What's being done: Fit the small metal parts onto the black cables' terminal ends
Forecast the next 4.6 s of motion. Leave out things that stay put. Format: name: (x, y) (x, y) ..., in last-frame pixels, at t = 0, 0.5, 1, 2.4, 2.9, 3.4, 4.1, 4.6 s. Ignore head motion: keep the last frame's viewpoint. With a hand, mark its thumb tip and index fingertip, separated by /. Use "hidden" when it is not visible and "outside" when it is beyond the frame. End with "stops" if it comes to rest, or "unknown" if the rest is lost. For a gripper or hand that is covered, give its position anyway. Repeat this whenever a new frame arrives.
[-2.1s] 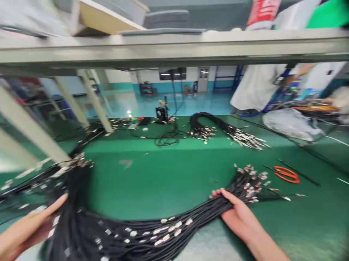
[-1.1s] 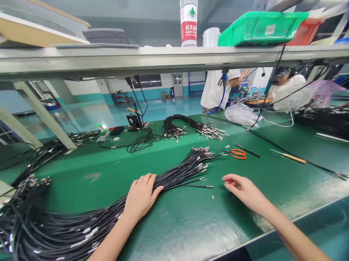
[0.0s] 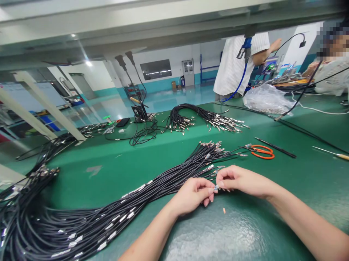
large bundle of black cables: (104, 223) (104, 223) (104, 223) (104, 223) (104, 223) (104, 223) (114, 201) (121, 188)
black cable with metal terminal: (204, 188) (203, 184) (202, 185) (200, 186) (204, 187) (199, 205) hidden hidden
left hand: (218, 190)/(218, 194) (213, 187)/(215, 182) (213, 186)/(211, 187) (215, 186)/(212, 186) (199, 196)/(202, 193) (198, 212)/(199, 201) (72, 223)/(90, 200) (100, 232)/(109, 198)
right hand: (218, 185)/(222, 191) (214, 178)/(221, 187) (212, 177)/(219, 189) (211, 175)/(217, 187) (217, 178)/(226, 188) unknown

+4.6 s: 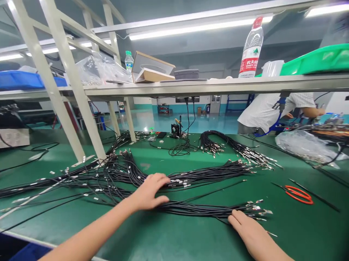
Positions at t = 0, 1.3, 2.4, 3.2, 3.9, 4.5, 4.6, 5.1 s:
small bunch of black cables: (185, 210) (215, 196) (243, 187) (242, 185) (240, 185) (235, 188) (236, 188) (237, 186)
left hand: (167, 202)/(170, 183) (229, 204)/(231, 206) (257, 195)/(256, 195) (255, 192)/(253, 194) (254, 188)/(252, 191) (252, 192)/(249, 193) (254, 196)/(250, 196) (252, 198)/(249, 198)
right hand: (245, 229)/(227, 219) (266, 196)/(261, 197) (256, 189)/(262, 198) (255, 186)/(260, 194) (255, 185)/(256, 194) (256, 208)/(254, 208) (255, 204)/(255, 206) (250, 192)/(254, 201)

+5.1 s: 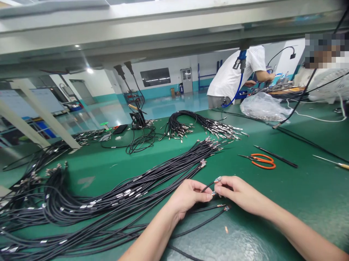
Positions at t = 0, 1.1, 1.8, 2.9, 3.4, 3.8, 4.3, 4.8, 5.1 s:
left hand: (216, 199)/(214, 195) (214, 198)/(213, 197) (215, 189)/(213, 193) (215, 194)/(210, 195) (213, 194)/(211, 195) (214, 195)/(212, 196) (215, 194)/(212, 197) stops

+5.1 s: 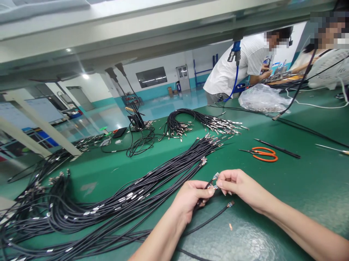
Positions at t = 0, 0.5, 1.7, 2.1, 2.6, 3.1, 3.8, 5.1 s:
left hand: (219, 192)/(216, 194) (226, 198)/(219, 196) (222, 191)/(218, 201) (224, 193)/(222, 195) (222, 192)/(219, 197) (224, 197)/(219, 193) (219, 192)/(216, 193) (220, 193)/(217, 197)
right hand: (216, 183)/(223, 191) (236, 204)/(234, 205) (224, 187)/(229, 195) (224, 187)/(230, 194) (221, 186)/(228, 195) (222, 187)/(227, 193) (218, 189)/(221, 194) (220, 190)/(222, 195)

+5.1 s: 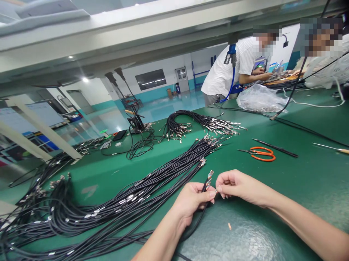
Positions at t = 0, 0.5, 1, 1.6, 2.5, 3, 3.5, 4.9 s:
left hand: (218, 194)/(215, 197) (218, 193)/(216, 197) (218, 193)/(216, 198) (215, 192)/(214, 197) (219, 194)/(215, 190) stops
right hand: (218, 190)/(221, 195) (218, 190)/(219, 194) (217, 192)/(219, 194) (216, 192)/(220, 194) (216, 186)/(218, 191) (218, 192)/(221, 195) (215, 187)/(217, 193) (214, 182)/(212, 183)

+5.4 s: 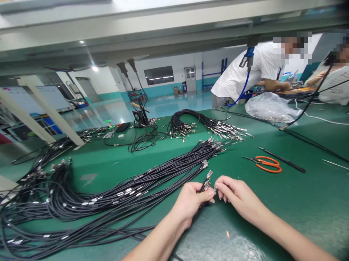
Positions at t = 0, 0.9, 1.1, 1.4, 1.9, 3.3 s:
small bunch of black cables: (195, 202) (195, 202) (195, 202) (195, 201) (195, 202) (158, 222)
black cable with metal terminal: (178, 257) (178, 257) (178, 257) (178, 257) (178, 257) outside
left hand: (220, 192)/(217, 199) (218, 191)/(215, 198) (216, 190)/(214, 199) (216, 190)/(214, 199) (218, 192)/(216, 198) (197, 211)/(196, 206)
right hand: (217, 185)/(219, 196) (215, 183)/(218, 197) (215, 184)/(218, 195) (215, 185)/(215, 191) (215, 190)/(217, 192) (196, 239)/(194, 236)

